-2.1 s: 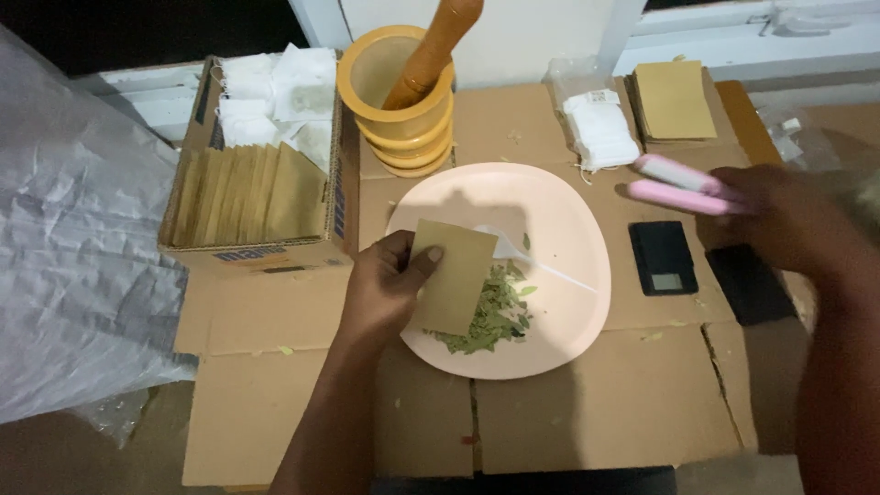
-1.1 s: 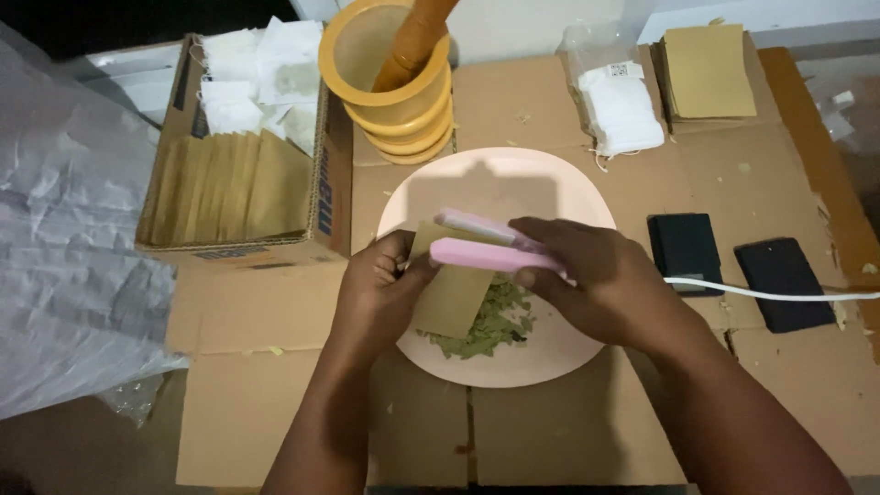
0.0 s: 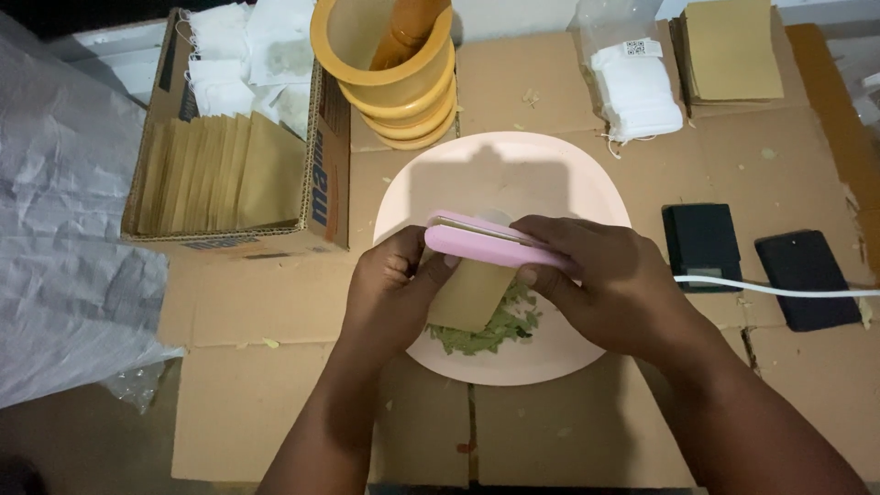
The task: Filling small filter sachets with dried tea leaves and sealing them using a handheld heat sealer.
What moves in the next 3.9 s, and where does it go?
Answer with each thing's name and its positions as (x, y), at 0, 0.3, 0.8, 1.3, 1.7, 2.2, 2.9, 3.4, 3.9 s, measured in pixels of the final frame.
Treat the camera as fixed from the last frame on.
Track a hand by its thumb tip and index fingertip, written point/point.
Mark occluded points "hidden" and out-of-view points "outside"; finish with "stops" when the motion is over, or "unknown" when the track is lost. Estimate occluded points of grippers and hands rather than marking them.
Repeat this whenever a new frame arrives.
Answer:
pink handheld heat sealer: (506, 243) (508, 243) (506, 242) (507, 243) (507, 246) (508, 244) (503, 255) stops
left hand: (452, 248)/(422, 276) (454, 251)/(432, 274) (455, 251)/(454, 258) (454, 247)/(459, 255) (453, 253)/(452, 260) (457, 262)/(455, 261) (448, 271)/(438, 231) (443, 271)/(433, 237) (444, 274)/(432, 237)
right hand: (526, 269)/(516, 239) (525, 269)/(517, 236) (524, 268)/(522, 247) (529, 270)/(522, 235) (528, 270)/(528, 227) (530, 271)/(530, 228) (525, 275)/(524, 233) stops

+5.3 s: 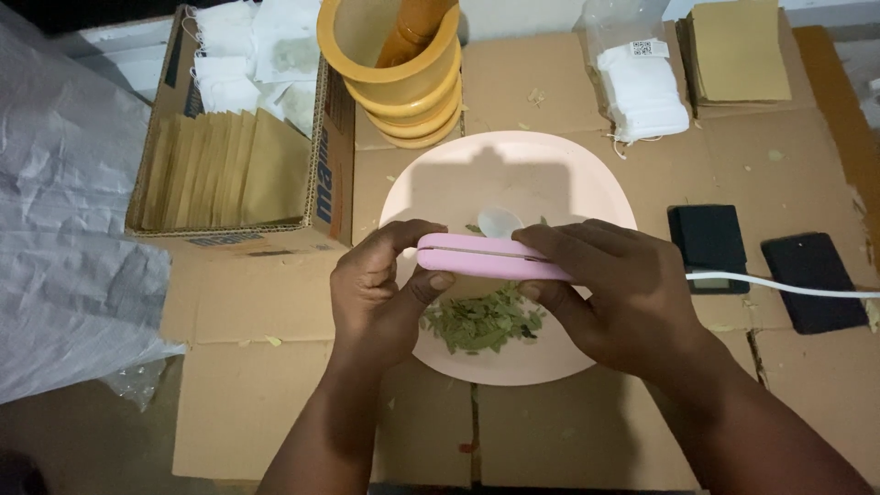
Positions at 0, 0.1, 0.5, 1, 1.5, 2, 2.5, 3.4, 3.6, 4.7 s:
pink handheld heat sealer: (503, 257) (503, 257) (503, 256) (503, 257) (504, 256) (502, 257) (504, 254) (514, 248) (577, 198) (747, 170)
brown paper envelope: (477, 286) (477, 286) (477, 285) (477, 286) (479, 285) (478, 286) (479, 284) (468, 246) (466, 253) (448, 253)
left hand: (450, 270)/(438, 232) (449, 268)/(438, 232) (449, 269)/(440, 233) (451, 270)/(439, 233) (451, 268)/(439, 232) (450, 269)/(438, 232) (452, 267)/(443, 229) (456, 271)/(462, 261) (457, 259)/(457, 242) (437, 245)/(435, 232)
right hand: (527, 278)/(525, 237) (527, 278)/(525, 237) (526, 278)/(525, 236) (525, 277)/(523, 237) (528, 276)/(524, 235) (526, 279)/(523, 234) (529, 278)/(527, 231) (534, 279)/(537, 214) (588, 233)/(587, 172) (716, 170)/(702, 146)

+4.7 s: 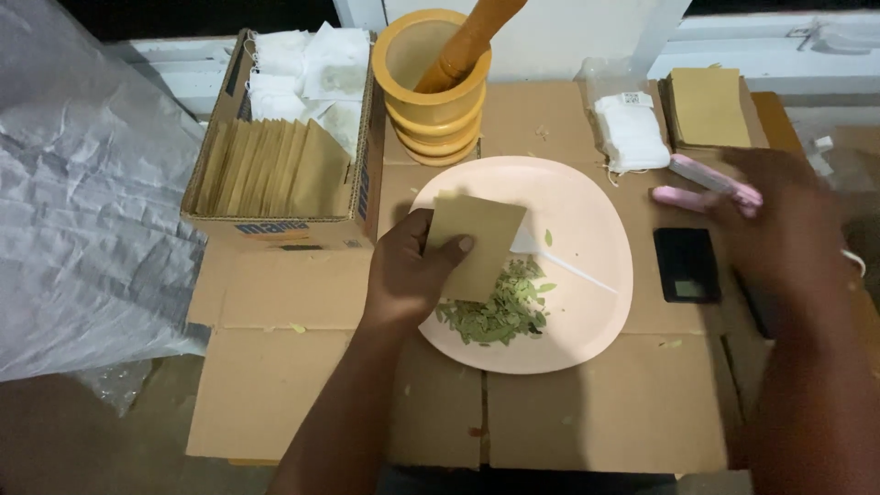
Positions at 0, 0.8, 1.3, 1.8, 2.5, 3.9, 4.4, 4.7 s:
brown paper envelope: (473, 247) (476, 235) (477, 238) (497, 250) (504, 241) (295, 129) (318, 161) (328, 156)
left hand: (465, 238)/(461, 231) (462, 220)/(462, 209) (441, 218)/(426, 193) (453, 233)/(449, 204) (456, 235)/(450, 220) (252, 150)/(251, 139) (290, 185)/(286, 189) (319, 183)/(301, 157)
right hand: (694, 192)/(682, 174) (499, 241)/(501, 224) (517, 243)/(504, 228) (531, 228)/(530, 203) (546, 221)/(553, 180) (551, 208)/(559, 170) stops

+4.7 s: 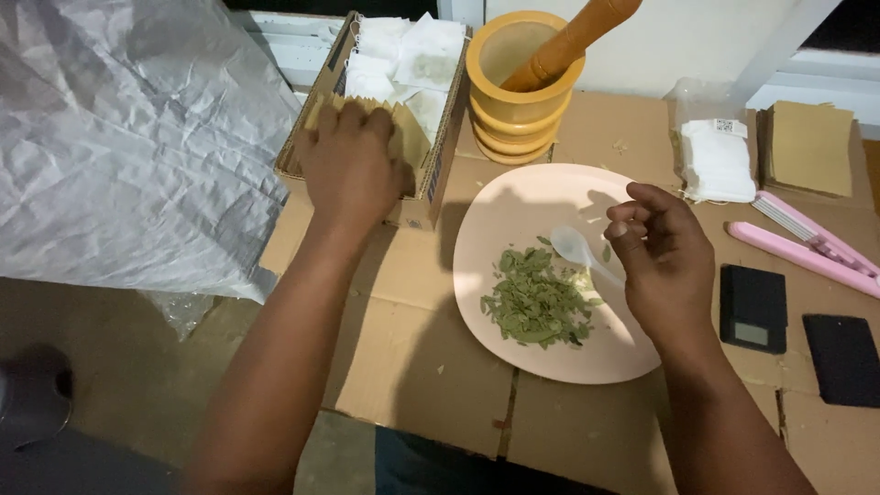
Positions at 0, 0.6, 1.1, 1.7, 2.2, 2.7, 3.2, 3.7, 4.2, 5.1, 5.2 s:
white filter sachet: hidden hidden hidden hidden hidden hidden hidden (418, 15) (548, 177) (576, 237) (575, 238)
left hand: (396, 164)/(385, 137) (392, 164)/(413, 129) (417, 132)/(410, 136) (417, 175)/(415, 136) (400, 87)/(394, 67) (412, 71)/(396, 67) (412, 66)/(410, 41) (390, 2)/outside (549, 162)/(553, 133) (565, 221)/(570, 188) (557, 216)/(570, 193)
right hand: (618, 225)/(634, 189) (625, 219)/(637, 191) (628, 219)/(640, 190) (629, 219)/(640, 189) (637, 214)/(647, 186) (614, 241)/(623, 213) (619, 233)/(625, 206) (624, 227)/(627, 203) (621, 226)/(631, 199) (614, 233)/(612, 209) (610, 233)/(607, 208)

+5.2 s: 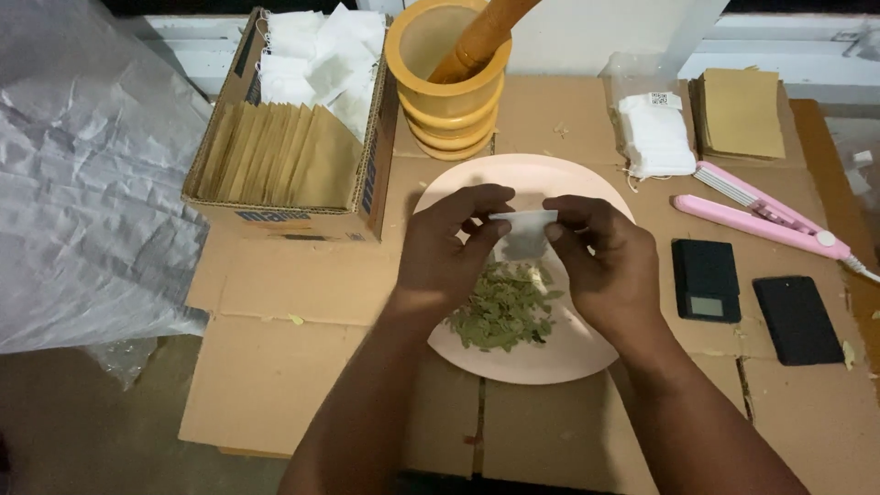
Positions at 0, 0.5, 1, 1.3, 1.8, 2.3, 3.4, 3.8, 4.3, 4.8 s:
white filter sachet: (523, 235) (519, 243) (523, 238) (522, 239) (518, 231) (523, 234) (578, 260) (759, 235) (766, 238) (731, 248)
left hand: (501, 214)/(511, 189) (510, 225)/(510, 199) (514, 226)/(515, 192) (512, 228)/(512, 185) (500, 216)/(512, 210) (513, 222)/(523, 221) (548, 245)/(550, 230) stops
right hand: (557, 226)/(552, 200) (549, 235)/(541, 211) (554, 233)/(554, 204) (556, 232)/(557, 199) (719, 244)/(716, 221) (769, 325)/(746, 308) (596, 273)/(621, 223) (784, 248)/(813, 211) (788, 249)/(816, 219) (765, 253)/(791, 223)

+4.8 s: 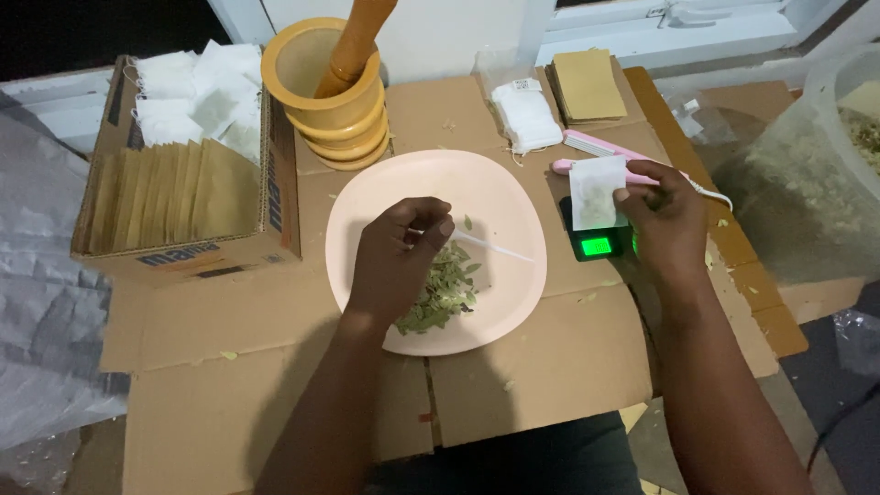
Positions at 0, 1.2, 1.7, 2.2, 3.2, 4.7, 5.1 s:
white filter sachet: (598, 193) (588, 205) (588, 205) (588, 205) (588, 205) (425, 217) (397, 209)
left hand: (446, 221)/(448, 209) (434, 218)/(433, 206) (434, 221)/(434, 208) (435, 220)/(434, 209) (431, 219)/(432, 207) (426, 214)/(418, 202) (371, 194)/(374, 190)
right hand: (623, 191)/(635, 162) (671, 195)/(671, 176) (672, 191)/(670, 174) (669, 190)/(670, 173) (581, 160)/(572, 153) (443, 190)/(432, 195) (473, 235)/(469, 215)

